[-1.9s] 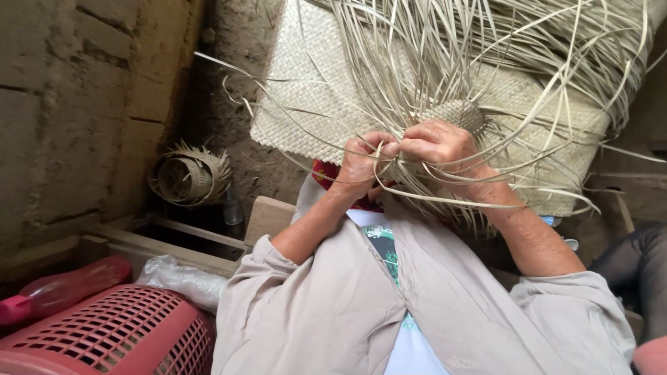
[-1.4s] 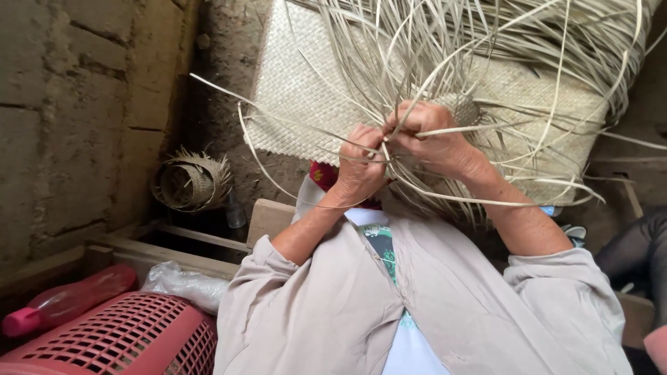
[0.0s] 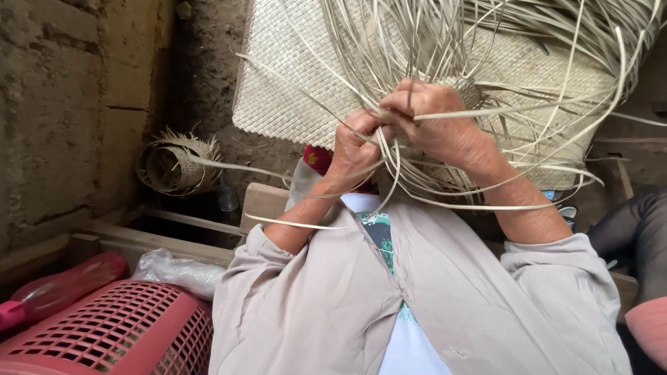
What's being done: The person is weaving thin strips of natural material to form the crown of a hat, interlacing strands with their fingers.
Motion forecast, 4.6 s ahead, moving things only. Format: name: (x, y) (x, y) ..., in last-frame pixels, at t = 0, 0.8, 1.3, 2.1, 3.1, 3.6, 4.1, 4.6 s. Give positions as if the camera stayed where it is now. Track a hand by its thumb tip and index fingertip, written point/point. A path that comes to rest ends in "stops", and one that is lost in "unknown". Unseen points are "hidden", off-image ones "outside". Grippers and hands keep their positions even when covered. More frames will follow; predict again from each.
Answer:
partly woven straw hat crown with loose strands: (450, 92) (446, 93) (442, 88) (446, 91) (446, 94) (445, 90) (440, 89) (434, 99)
left hand: (397, 124)/(399, 122) (401, 124)/(399, 126) (403, 131)/(399, 126) (401, 120)/(400, 121) (397, 125)/(398, 118) (404, 109)/(401, 119) (405, 110)/(400, 113) (393, 104)/(387, 118)
right hand: (387, 112)/(386, 110) (396, 132)/(395, 131) (392, 110)/(392, 116) (403, 129)/(399, 113) (385, 109)/(396, 109) (390, 165)/(389, 115) (386, 125)/(391, 114) (491, 137)/(527, 174)

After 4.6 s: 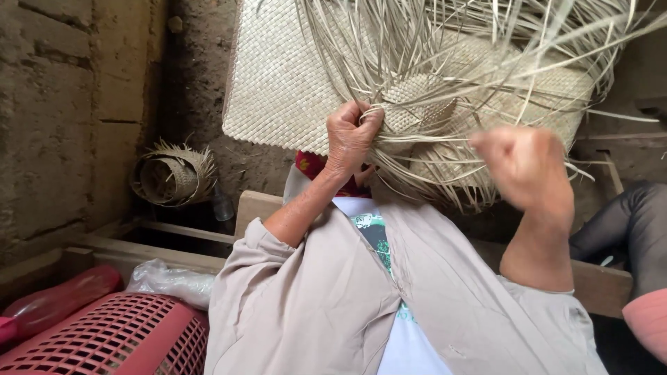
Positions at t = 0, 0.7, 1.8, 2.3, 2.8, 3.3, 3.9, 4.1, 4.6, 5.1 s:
partly woven straw hat crown with loose strands: (417, 102) (416, 105) (420, 96) (426, 83) (419, 99) (418, 99) (418, 101) (416, 101) (418, 100) (413, 101)
left hand: (379, 109)/(373, 122) (324, 72)/(331, 78) (385, 117)/(382, 110) (388, 115)/(375, 110) (386, 113)/(378, 115) (353, 107)/(362, 129) (362, 127)/(360, 132) (364, 137)/(360, 140) (365, 133)/(364, 141) (360, 135)/(353, 150)
right hand: (473, 136)/(509, 172) (411, 155)/(425, 166) (391, 162)/(408, 164) (385, 113)/(376, 112) (320, 185)/(313, 179) (379, 148)/(380, 145) (373, 165)/(371, 136) (368, 170)/(366, 139) (370, 181)/(392, 143) (473, 142)/(481, 78)

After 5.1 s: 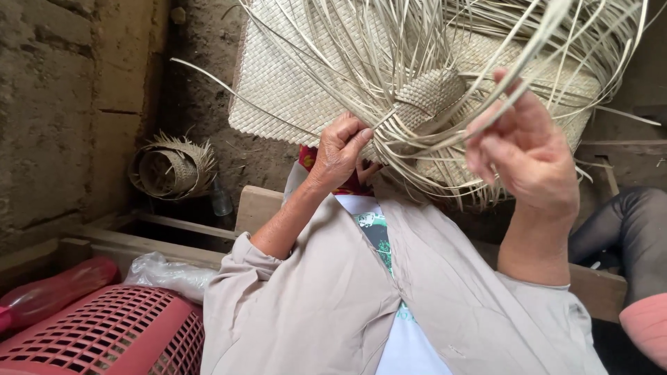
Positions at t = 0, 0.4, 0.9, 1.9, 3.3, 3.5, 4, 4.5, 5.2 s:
partly woven straw hat crown with loose strands: (425, 98) (423, 87) (436, 84) (438, 86) (431, 91) stops
left hand: (369, 131)/(361, 146) (371, 131)/(372, 138) (374, 133)/(375, 133) (376, 128)/(379, 127) (378, 127)/(378, 129) (383, 131)/(382, 132) (382, 126)/(382, 128) (383, 132)/(381, 132) (384, 127)/(383, 127)
right hand: (486, 140)/(499, 75) (392, 141)/(390, 111) (367, 120)/(374, 132) (382, 121)/(380, 123) (377, 132)/(376, 129) (368, 118)/(376, 120) (381, 143)/(373, 134) (375, 107)/(369, 114) (391, 135)/(387, 135)

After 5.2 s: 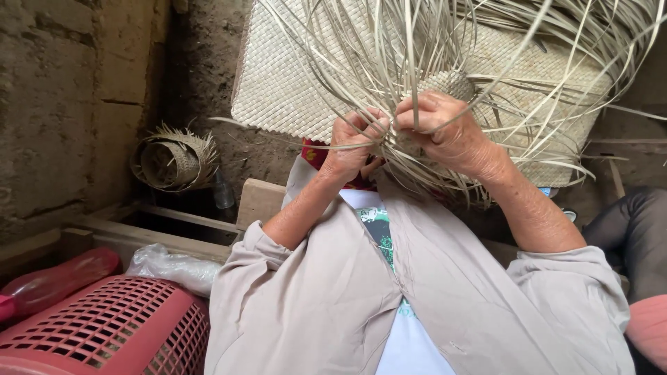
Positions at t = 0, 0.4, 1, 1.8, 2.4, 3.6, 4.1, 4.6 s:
partly woven straw hat crown with loose strands: (440, 85) (440, 87) (440, 86) (436, 90) (438, 91) (427, 100) (424, 107) (424, 97)
right hand: (396, 129)/(391, 130) (380, 104)/(383, 106) (393, 133)/(392, 129) (388, 102)/(389, 101) (404, 123)/(403, 128) (410, 171)/(406, 160) (577, 347)/(577, 346) (380, 167)/(400, 117)

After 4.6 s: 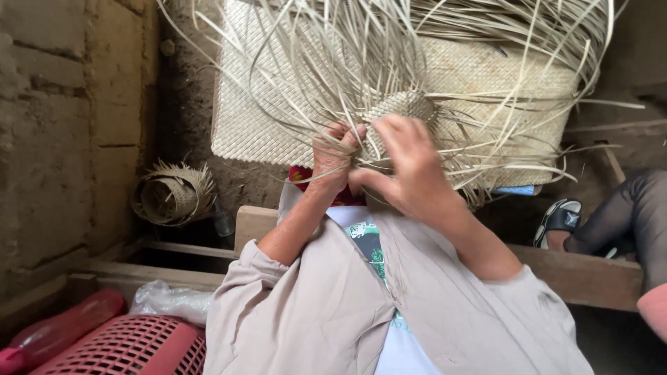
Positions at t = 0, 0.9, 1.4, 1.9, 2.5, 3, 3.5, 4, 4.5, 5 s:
partly woven straw hat crown with loose strands: (398, 112) (388, 109) (394, 116) (396, 114) (399, 105) (401, 96) (397, 114) stops
left hand: (365, 127)/(359, 136) (351, 118)/(350, 126) (351, 117)/(348, 114) (364, 124)/(361, 132) (368, 123)/(357, 122) (369, 119)/(360, 122) (341, 138)/(350, 141) (346, 145)/(331, 133) (347, 145)/(346, 146) (351, 149)/(352, 151)
right hand: (353, 187)/(368, 137) (503, 103)/(549, 82) (379, 172)/(399, 180) (379, 162)/(390, 175) (372, 146)/(371, 137) (359, 129)/(358, 127) (334, 184)/(321, 163) (360, 187)/(350, 145) (354, 197)/(353, 150) (393, 176)/(405, 120)

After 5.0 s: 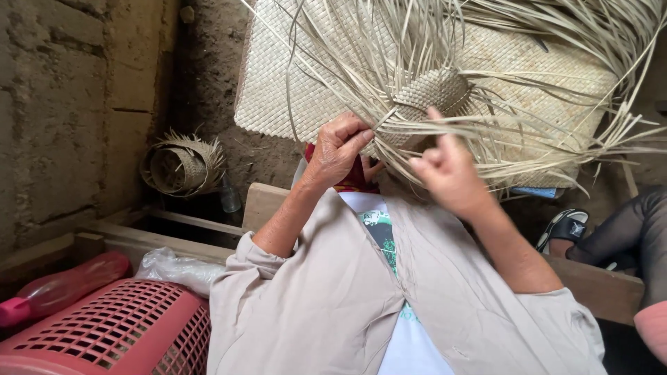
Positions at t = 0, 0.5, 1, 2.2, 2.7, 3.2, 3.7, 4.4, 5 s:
partly woven straw hat crown with loose strands: (427, 98) (438, 89) (441, 88) (438, 88) (441, 89) (440, 90) (444, 89) (443, 87) (440, 93)
left hand: (374, 131)/(375, 133) (373, 133)/(375, 133) (375, 126)/(373, 125) (379, 125)/(379, 127) (382, 126)/(380, 126) (382, 126)/(378, 123) (381, 126)/(379, 125) (388, 130)/(389, 124) (379, 118)/(380, 118)
right hand: (415, 162)/(433, 106) (372, 118)/(369, 113) (368, 124)/(367, 123) (378, 127)/(377, 124) (385, 128)/(381, 127) (375, 119)/(374, 118) (384, 107)/(384, 106) (377, 122)/(378, 120) (385, 142)/(380, 126)

